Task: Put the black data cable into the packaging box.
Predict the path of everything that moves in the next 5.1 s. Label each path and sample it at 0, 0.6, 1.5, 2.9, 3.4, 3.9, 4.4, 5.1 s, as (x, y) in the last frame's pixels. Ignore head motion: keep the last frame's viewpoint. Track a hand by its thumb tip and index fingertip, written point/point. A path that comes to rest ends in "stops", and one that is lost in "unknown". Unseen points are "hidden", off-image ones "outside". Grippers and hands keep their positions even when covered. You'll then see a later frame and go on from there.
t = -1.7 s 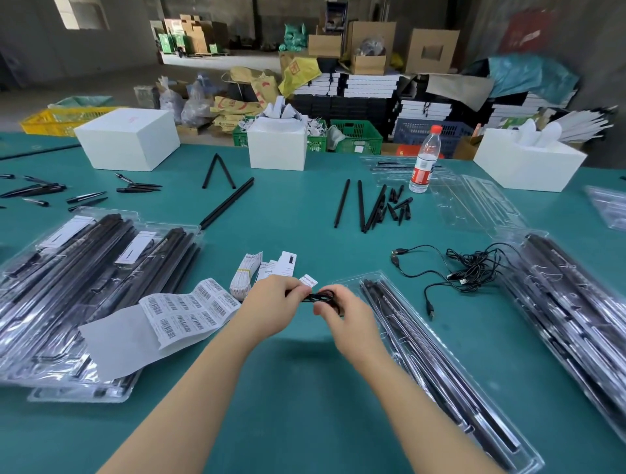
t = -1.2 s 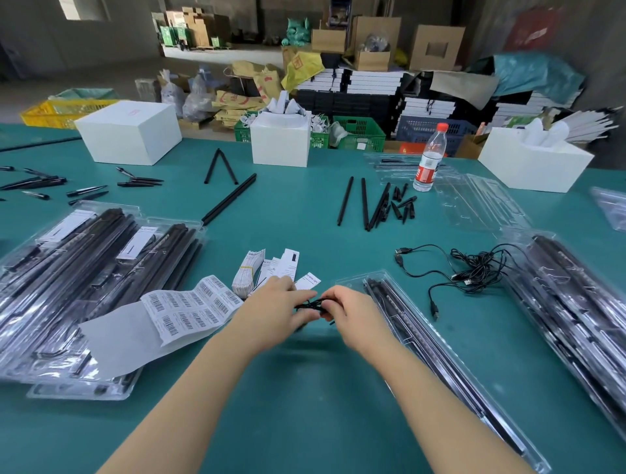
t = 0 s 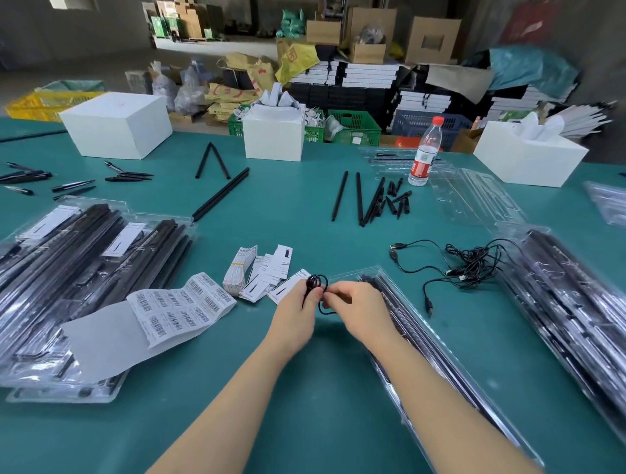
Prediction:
clear blister pack of black rods: (423, 356) (398, 355) (409, 360) (413, 364) (415, 363) (412, 367) (412, 365) (415, 361)
black data cable: (318, 288) (319, 285) (343, 332) (342, 345) (344, 344) (335, 340) (334, 332) (347, 310)
white label card: (289, 286) (289, 286) (289, 286) (289, 286) (289, 286) (289, 286) (289, 286) (306, 282)
left hand: (316, 288)/(322, 298) (320, 286)/(316, 298) (349, 340)/(331, 328) (325, 341)/(327, 335) (331, 335)/(344, 326) (334, 369)/(328, 344) (318, 350)/(316, 341) (289, 292)/(297, 293)
right hand: (326, 294)/(323, 303) (345, 342)/(355, 292) (359, 331)/(357, 292) (360, 344)/(342, 310) (361, 345)/(342, 311) (347, 359)/(339, 317) (348, 359)/(341, 315) (351, 335)/(361, 302)

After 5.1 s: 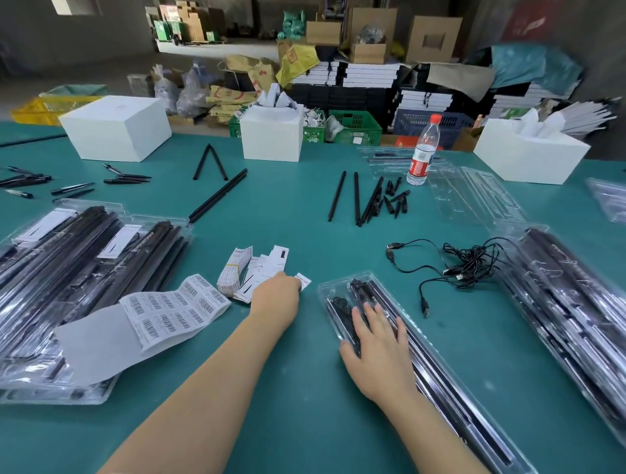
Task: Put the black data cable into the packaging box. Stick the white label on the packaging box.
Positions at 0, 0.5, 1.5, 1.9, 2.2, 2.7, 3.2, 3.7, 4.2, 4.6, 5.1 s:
white label card: (299, 282) (299, 290) (323, 319) (327, 317) (328, 313) (336, 313) (345, 313) stops
left hand: (283, 293)/(292, 293) (286, 296)/(290, 288) (314, 318)/(314, 321) (318, 315)/(320, 318) (322, 312)/(322, 312) (329, 309)/(330, 309) (339, 299)/(341, 309) (339, 308)/(341, 309) (341, 313)/(345, 307) (340, 314)/(345, 309) (337, 311)/(315, 311)
right hand: (345, 336)/(356, 302) (344, 337)/(357, 302) (347, 333)/(358, 302) (349, 331)/(358, 301) (350, 330)/(359, 301) (352, 328)/(359, 300) (348, 330)/(359, 300) (345, 335)/(358, 309) (344, 339)/(362, 305) (345, 340)/(362, 306) (339, 340)/(352, 318)

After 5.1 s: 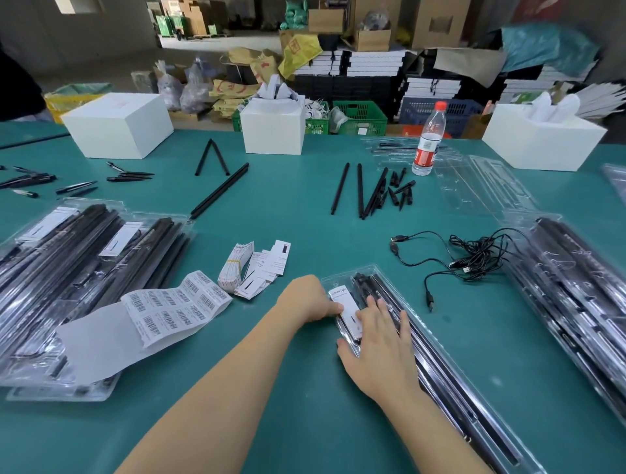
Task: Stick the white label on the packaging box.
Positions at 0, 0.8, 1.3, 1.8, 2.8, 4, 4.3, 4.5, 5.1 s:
clear blister pack of black rods: (413, 356) (388, 356) (376, 350) (375, 354) (353, 349) (315, 259) (344, 266) (334, 284) (334, 308)
black data cable: hidden hidden hidden hidden hidden hidden (323, 184) (341, 216) (339, 253)
white label card: (348, 311) (343, 316) (336, 309) (330, 316) (312, 314) (329, 221) (334, 195) (345, 224) (343, 260)
left hand: (339, 306)/(316, 307) (331, 294)/(318, 290) (331, 291)/(317, 281) (326, 289)/(322, 291) (319, 282)/(306, 290) (277, 245)/(293, 238) (329, 275)/(334, 261) (322, 269)/(319, 260) (313, 281)/(305, 293)
right hand: (341, 335)/(355, 314) (336, 289)/(342, 263) (328, 284)/(335, 282) (326, 281)/(325, 282) (316, 281)/(313, 282) (330, 273)/(317, 252) (350, 207)/(341, 196) (365, 241)/(367, 246) (364, 306)/(366, 291)

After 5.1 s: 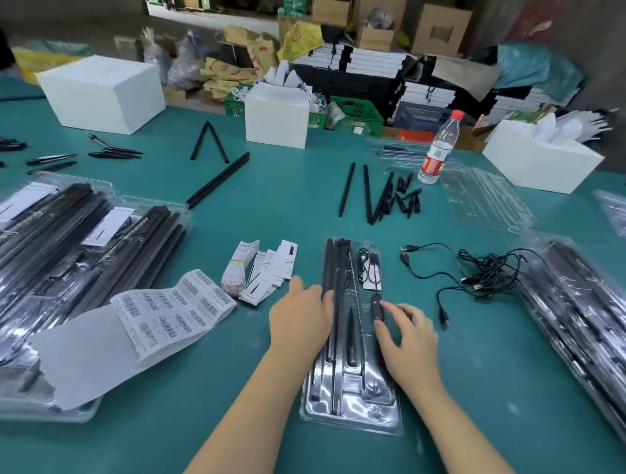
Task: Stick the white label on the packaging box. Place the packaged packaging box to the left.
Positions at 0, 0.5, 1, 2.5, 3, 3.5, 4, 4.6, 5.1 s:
barcode sticker sheet: (137, 330) (128, 325) (190, 340) (236, 370) (237, 373) (241, 372) (212, 372) (200, 372) (200, 372)
small barcode sticker: hidden hidden hidden (285, 291) (287, 297) (300, 293) (320, 291) (327, 309) (354, 300)
left hand: (328, 290)/(315, 301) (227, 274)/(230, 261) (196, 294)/(197, 277) (285, 309)/(273, 311) (284, 314)/(279, 316) (279, 317)/(279, 319) (224, 292)/(215, 287) (328, 304)/(325, 302) (339, 299)/(338, 301)
right hand: (379, 320)/(380, 303) (379, 318)/(378, 300) (381, 320)/(380, 301) (293, 286)/(284, 275) (294, 291)/(283, 278) (304, 281)/(298, 268) (328, 292)/(320, 266) (335, 314)/(335, 272) (358, 304)/(358, 311)

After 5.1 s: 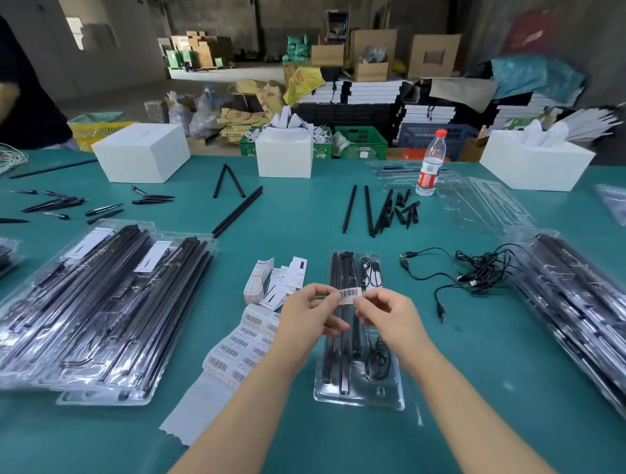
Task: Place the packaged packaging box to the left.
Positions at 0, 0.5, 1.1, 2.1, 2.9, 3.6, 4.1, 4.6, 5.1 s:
clear blister pack of black rods: (357, 324) (357, 324) (357, 324) (357, 324) (357, 324) (357, 324) (360, 318) (298, 224) (131, 297)
white label card: (372, 278) (372, 278) (372, 278) (372, 278) (372, 278) (372, 278) (377, 278) (275, 266) (156, 252)
small barcode sticker: (349, 295) (363, 325) (382, 349) (383, 360) (380, 361) (380, 361) (386, 358) hidden hidden
left hand: (337, 296)/(338, 298) (367, 320)/(363, 312) (383, 337)/(376, 338) (386, 354)/(381, 348) (387, 344)/(380, 326) (349, 302)/(346, 301) (348, 299)/(343, 307) (283, 256)/(307, 216) (154, 308)/(165, 268)
right hand: (354, 299)/(354, 304) (365, 312)/(364, 315) (377, 377)/(381, 329) (388, 368)/(383, 332) (388, 368)/(384, 328) (394, 361)/(381, 333) (397, 362)/(388, 333) (394, 357)/(397, 326) (390, 362)/(387, 344)

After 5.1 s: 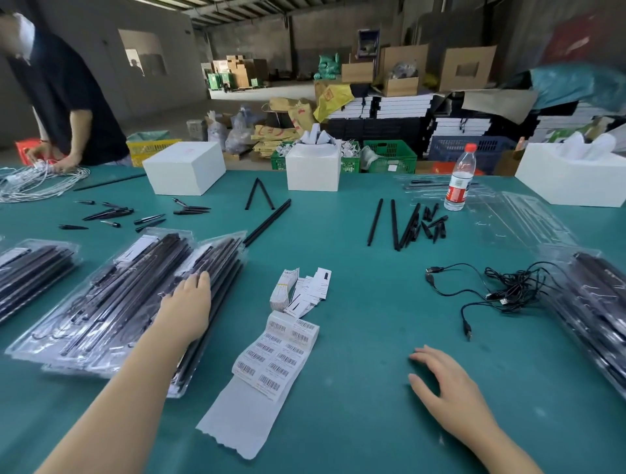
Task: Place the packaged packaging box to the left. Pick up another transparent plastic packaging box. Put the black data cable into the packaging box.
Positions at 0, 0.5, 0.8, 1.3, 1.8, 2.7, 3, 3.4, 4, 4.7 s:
clear blister pack of black rods: (608, 303) (608, 303) (608, 303) (608, 303) outside (491, 257) (455, 290) (490, 367) (493, 390) (501, 394)
black data cable: hidden hidden (527, 281) (527, 281) (527, 281) (412, 223) (368, 257) (373, 285) (381, 317) (409, 303)
left hand: (190, 309)/(201, 273) (200, 317)/(198, 281) (265, 297)/(262, 273) (374, 341)/(368, 318) (373, 341)/(367, 319) (381, 330)/(348, 295) (380, 270)/(340, 243) (371, 288)/(370, 301) (380, 320)/(379, 322) (369, 297)/(368, 296)
right hand: (411, 377)/(408, 359) (410, 377)/(406, 360) (407, 377)/(405, 359) (520, 317)/(532, 299) (578, 334)/(608, 307) (486, 271)/(483, 232) (459, 314)/(449, 269) (462, 384)/(462, 330) (403, 356)/(408, 318) (405, 305)/(403, 318)

